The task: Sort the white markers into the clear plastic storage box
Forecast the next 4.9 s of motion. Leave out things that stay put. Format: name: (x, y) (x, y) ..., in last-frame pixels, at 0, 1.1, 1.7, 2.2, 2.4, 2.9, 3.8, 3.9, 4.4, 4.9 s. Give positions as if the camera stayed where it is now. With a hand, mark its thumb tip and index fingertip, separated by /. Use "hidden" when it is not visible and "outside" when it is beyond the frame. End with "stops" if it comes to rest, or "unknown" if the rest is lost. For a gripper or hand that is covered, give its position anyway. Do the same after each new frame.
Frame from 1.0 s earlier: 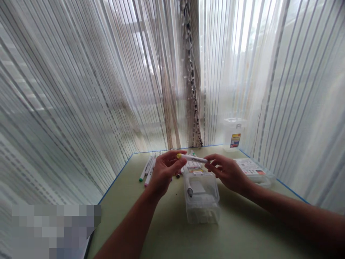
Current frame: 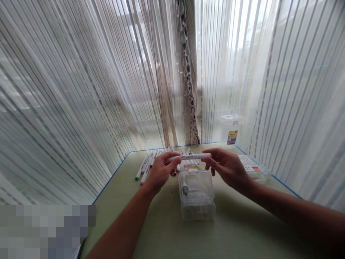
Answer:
left hand: (184, 160)/(183, 157) (185, 162)/(184, 158) (181, 159)/(178, 150) (183, 162)/(181, 152) (182, 162)/(180, 152) (183, 165)/(181, 155) (182, 163)/(180, 153) (179, 159)/(177, 151) (180, 157)/(177, 154) (178, 158)/(176, 151)
right hand: (205, 159)/(203, 155) (205, 166)/(201, 159) (206, 155)/(204, 155) (206, 156)/(204, 154) (206, 155)/(205, 154) (206, 155)/(205, 153) (208, 154)/(207, 152) (208, 153)/(208, 151) (208, 161)/(206, 156) (205, 155)/(204, 153)

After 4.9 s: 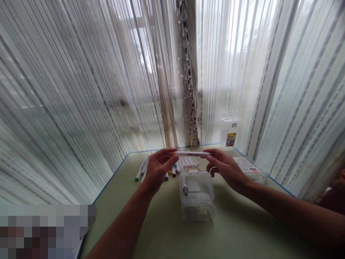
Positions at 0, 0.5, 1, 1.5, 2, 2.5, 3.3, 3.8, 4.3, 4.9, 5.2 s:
white marker with yellow ends: (192, 154) (192, 154) (195, 159) (196, 162) (194, 158) (193, 153) (194, 152) (194, 151) (196, 151) (210, 156) (219, 177)
left hand: (179, 158)/(177, 151) (178, 157)/(177, 152) (187, 161)/(184, 160) (189, 164)/(185, 162) (183, 158)/(183, 159) (177, 154)/(178, 152) (178, 153)/(178, 151) (176, 153)/(179, 151) (175, 156)/(180, 150) (164, 152)/(169, 151) (164, 153)/(169, 151)
right hand: (204, 155)/(204, 153) (206, 155)/(206, 153) (202, 163)/(202, 160) (201, 164)/(202, 163) (207, 155)/(204, 155) (211, 149)/(208, 155) (213, 147)/(212, 154) (214, 145)/(213, 155) (212, 147)/(212, 151) (250, 153)/(248, 140) (252, 171)/(260, 158)

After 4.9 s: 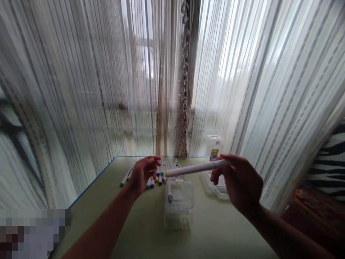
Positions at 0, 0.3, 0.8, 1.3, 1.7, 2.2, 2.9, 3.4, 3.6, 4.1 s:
white marker with yellow ends: (195, 168) (201, 187) (181, 200) (178, 202) (178, 199) (176, 192) (174, 192) (176, 195) stops
left hand: (155, 160)/(160, 160) (155, 161)/(160, 160) (157, 162)/(163, 160) (161, 164)/(166, 164) (163, 166)/(169, 165) (169, 171)/(173, 171) stops
right hand: (225, 169)/(224, 158) (225, 183)/(230, 173) (198, 215)/(191, 209) (194, 228)/(180, 219) (192, 222)/(179, 214) (185, 211)/(178, 202) (180, 204)/(176, 200) (182, 203)/(181, 191) (177, 206)/(178, 188) (176, 204)/(174, 197)

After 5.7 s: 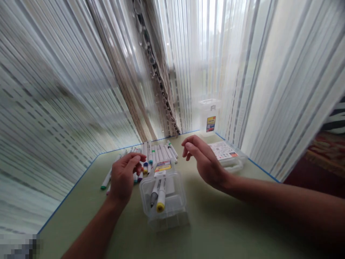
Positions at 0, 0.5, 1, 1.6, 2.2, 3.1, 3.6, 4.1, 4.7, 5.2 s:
left hand: (142, 157)/(146, 159) (143, 158)/(147, 162) (143, 157)/(148, 162) (152, 160)/(152, 161) (128, 157)/(130, 156) (143, 163)/(143, 162) (109, 160)/(113, 157) (113, 170)/(116, 166) (117, 167)/(119, 163) (125, 163)/(126, 163)
right hand: (188, 143)/(183, 148) (180, 153)/(178, 157) (176, 157)/(174, 157) (176, 159)/(174, 159) (178, 157)/(176, 157) (177, 160)/(176, 160) (177, 162)/(176, 162) (177, 164)/(176, 165) (176, 166)/(176, 166) (176, 167)/(176, 167)

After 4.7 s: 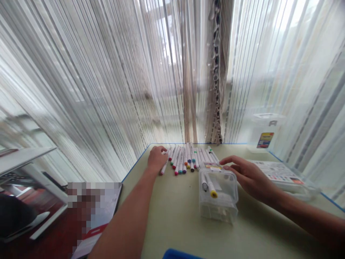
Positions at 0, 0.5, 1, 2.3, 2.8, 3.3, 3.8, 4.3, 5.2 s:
slim white marker with gray tip: hidden hidden (170, 155) (222, 152) (220, 154) (220, 157) stops
left hand: (165, 155)/(166, 153) (171, 154)/(171, 155) (170, 156)/(168, 157) (208, 152)/(206, 151) (199, 148)/(202, 150) (205, 154)/(205, 154) (212, 159)/(208, 158) (212, 158)/(208, 159) (208, 157)/(207, 159)
right hand: (223, 168)/(221, 169) (223, 169)/(221, 170) (223, 169)/(220, 170) (237, 157)/(236, 152) (234, 160)/(232, 158) (230, 161)/(230, 161) (230, 162)/(230, 163) (230, 162)/(231, 164) (230, 163)/(230, 165)

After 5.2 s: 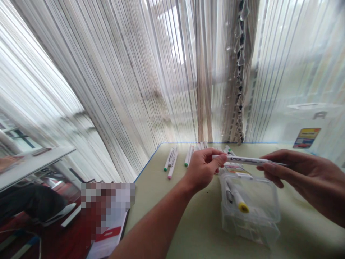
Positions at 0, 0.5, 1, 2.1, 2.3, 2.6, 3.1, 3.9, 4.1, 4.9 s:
left hand: (231, 157)/(229, 159) (232, 159)/(230, 158) (230, 159)/(230, 159) (230, 155)/(230, 155) (224, 153)/(228, 153) (221, 152)/(226, 153) (226, 155)/(228, 154) (231, 156)/(228, 159) (238, 164)/(229, 158) (228, 155)/(227, 160)

